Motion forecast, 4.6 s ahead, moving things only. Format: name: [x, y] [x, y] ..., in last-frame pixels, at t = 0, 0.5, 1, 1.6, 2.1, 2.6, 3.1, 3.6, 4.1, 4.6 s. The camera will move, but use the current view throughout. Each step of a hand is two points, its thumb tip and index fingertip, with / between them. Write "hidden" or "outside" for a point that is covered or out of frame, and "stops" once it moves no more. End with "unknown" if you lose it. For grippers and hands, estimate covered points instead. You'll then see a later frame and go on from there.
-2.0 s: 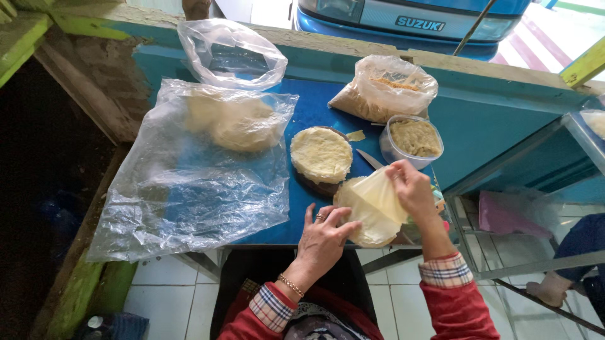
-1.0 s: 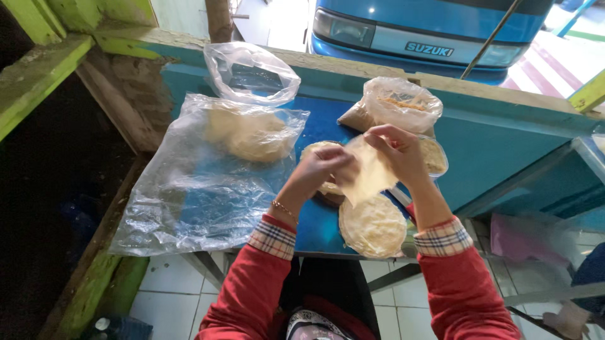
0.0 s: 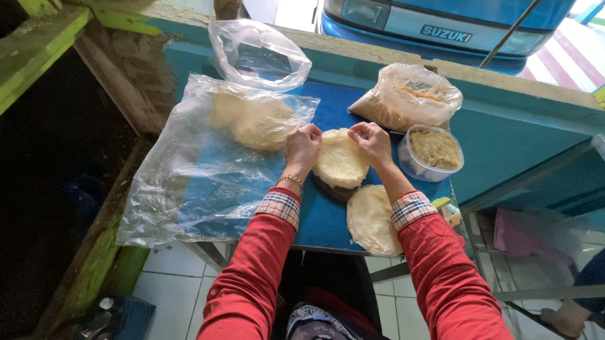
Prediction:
thin round pastry wrapper: [372, 220] [372, 220] [372, 220] [379, 215] [383, 218] [405, 201] [422, 166] [420, 174] [430, 173] [410, 163]
left hand: [324, 130]/[323, 128] [344, 171]/[343, 168] [351, 250]/[362, 242] [365, 245]/[372, 237] [372, 253]/[375, 240] [372, 254]/[373, 243] [381, 197]/[373, 186] [421, 177]/[417, 152] [436, 167]/[431, 152] [420, 154]/[416, 142]
right hand: [340, 127]/[344, 124] [362, 164]/[364, 157] [375, 242]/[379, 234] [379, 230]/[380, 229] [402, 206]/[398, 205] [443, 172]/[434, 166] [442, 135]/[437, 133] [431, 149]/[427, 146] [420, 201]/[437, 196] [411, 190]/[427, 169]

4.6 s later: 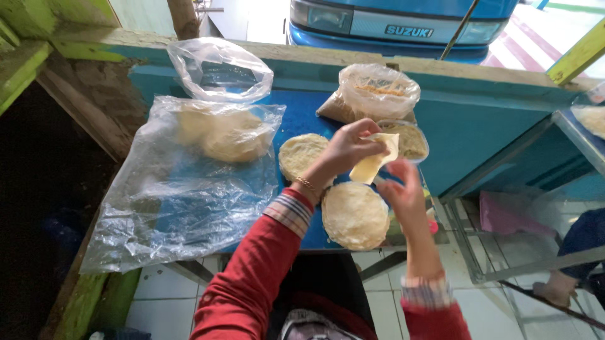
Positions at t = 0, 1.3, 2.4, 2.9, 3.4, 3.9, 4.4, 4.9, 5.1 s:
thin round pastry wrapper: [375, 158] [306, 162] [303, 162] [296, 158] stops
thin round pastry wrapper: [355, 215] [355, 215] [355, 215] [355, 215] [355, 215] [352, 206] [361, 213] [356, 203] [355, 208]
left hand: [384, 148]/[380, 137] [313, 136]/[308, 133] [313, 157]/[311, 150] [366, 236]/[364, 235] [383, 232]/[380, 225] [381, 228]/[374, 228] [368, 210]/[363, 210] [373, 207]/[367, 207] [357, 205]/[359, 207]
right hand: [381, 182]/[394, 161] [326, 142]/[324, 144] [334, 142]/[337, 139] [395, 223]/[396, 217] [384, 221]/[391, 219] [389, 219]/[393, 219] [386, 216]/[387, 215] [376, 212]/[374, 209] [372, 215]/[371, 213]

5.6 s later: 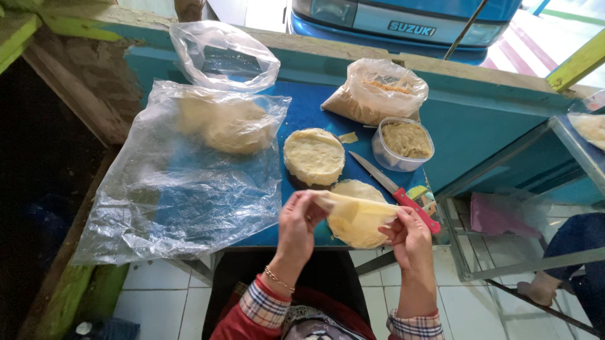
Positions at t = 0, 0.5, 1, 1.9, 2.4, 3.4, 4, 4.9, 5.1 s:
thin round pastry wrapper: [344, 210] [295, 176] [344, 198] [312, 156] [317, 157] [316, 152] [316, 152] [316, 152] hidden
thin round pastry wrapper: [376, 221] [368, 213] [356, 220] [356, 220] [356, 220] [373, 216] [389, 252] [351, 181] [324, 155]
left hand: [308, 195]/[315, 196] [285, 149]/[294, 152] [358, 166]/[354, 164] [309, 119]/[308, 119] [318, 143]/[314, 132] [364, 219]/[362, 219] [366, 235]/[377, 233] [332, 166]/[332, 164] [313, 126]/[311, 128]
right hand: [405, 211]/[397, 209] [404, 201]/[399, 201] [371, 178]/[346, 167] [318, 136]/[322, 132] [330, 143]/[333, 131] [375, 233]/[378, 218] [403, 214]/[397, 212] [370, 157]/[366, 157] [336, 124]/[332, 128]

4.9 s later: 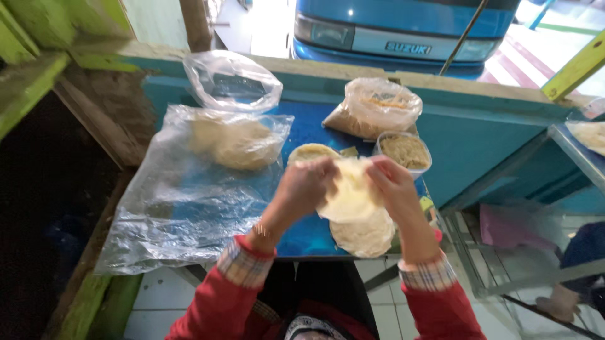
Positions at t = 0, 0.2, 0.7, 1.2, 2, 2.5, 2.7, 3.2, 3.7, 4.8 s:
thin round pastry wrapper: [351, 191] [325, 168] [317, 167] stops
thin round pastry wrapper: [363, 231] [363, 231] [363, 231] [363, 231] [363, 231] [359, 216] [360, 217] [363, 223] [357, 215] [407, 177]
left hand: [333, 177]/[334, 176] [315, 141]/[313, 143] [304, 142]/[301, 139] [313, 168]/[310, 162] [350, 255]/[351, 250] [353, 247]/[351, 242] [359, 239]/[353, 238] [357, 233]/[356, 230] [345, 218]/[343, 217] [363, 197]/[354, 179]
right hand: [370, 169]/[366, 169] [336, 139]/[333, 143] [320, 140]/[324, 140] [325, 159]/[328, 150] [365, 256]/[366, 248] [367, 243]/[369, 239] [366, 237]/[369, 232] [376, 232]/[375, 225] [364, 221]/[366, 211] [402, 173]/[401, 168]

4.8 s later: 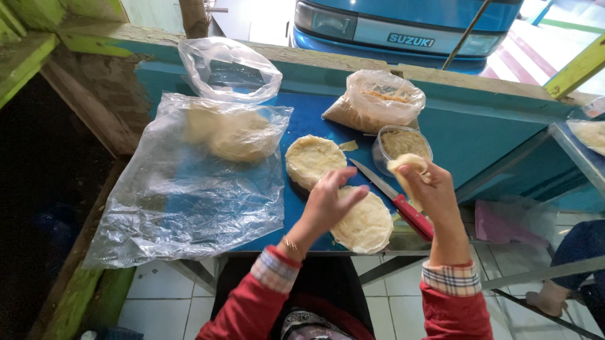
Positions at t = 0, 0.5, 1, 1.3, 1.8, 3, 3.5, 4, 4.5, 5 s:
thin round pastry wrapper: [408, 174] [339, 153] [318, 163] [318, 164] [318, 164] [323, 161] stops
left hand: [362, 193]/[353, 174] [329, 142]/[328, 138] [308, 129]/[306, 126] [304, 130]/[306, 128] [308, 164]/[303, 149] [375, 247]/[367, 241] [373, 242]/[367, 243] [371, 240]/[365, 242] [369, 238]/[365, 240] [377, 242]/[369, 231]
right hand: [403, 169]/[401, 164] [344, 141]/[341, 138] [319, 137]/[322, 135] [318, 139]/[323, 134] [327, 158]/[328, 148] [381, 242]/[380, 236] [385, 241]/[390, 238] [376, 242]/[379, 240] stops

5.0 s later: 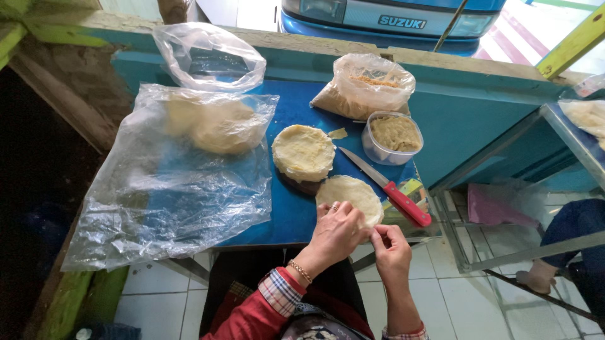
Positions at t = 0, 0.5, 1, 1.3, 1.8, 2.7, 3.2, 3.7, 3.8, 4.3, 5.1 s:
thin round pastry wrapper: [351, 204] [356, 206] [351, 202] [346, 198] [344, 190] [313, 171] [318, 128] [315, 157] [316, 160] [308, 151] [305, 150]
left hand: [367, 230]/[359, 220] [352, 205]/[347, 204] [342, 185]/[339, 186] [334, 174]/[331, 174] [342, 193]/[331, 172] [308, 148]/[300, 149] [318, 119]/[311, 117] [318, 136]/[310, 132] [320, 144]/[314, 137] [286, 121]/[286, 124] [296, 162]/[299, 161]
right hand: [371, 230]/[373, 229] [367, 230]/[373, 233] [370, 230]/[377, 232] [370, 228]/[379, 228] [346, 186]/[345, 176] [350, 222]/[347, 202] [350, 214]/[352, 199] [335, 144]/[327, 135] [330, 149]/[324, 137] [308, 120]/[309, 121] [322, 174]/[322, 167]

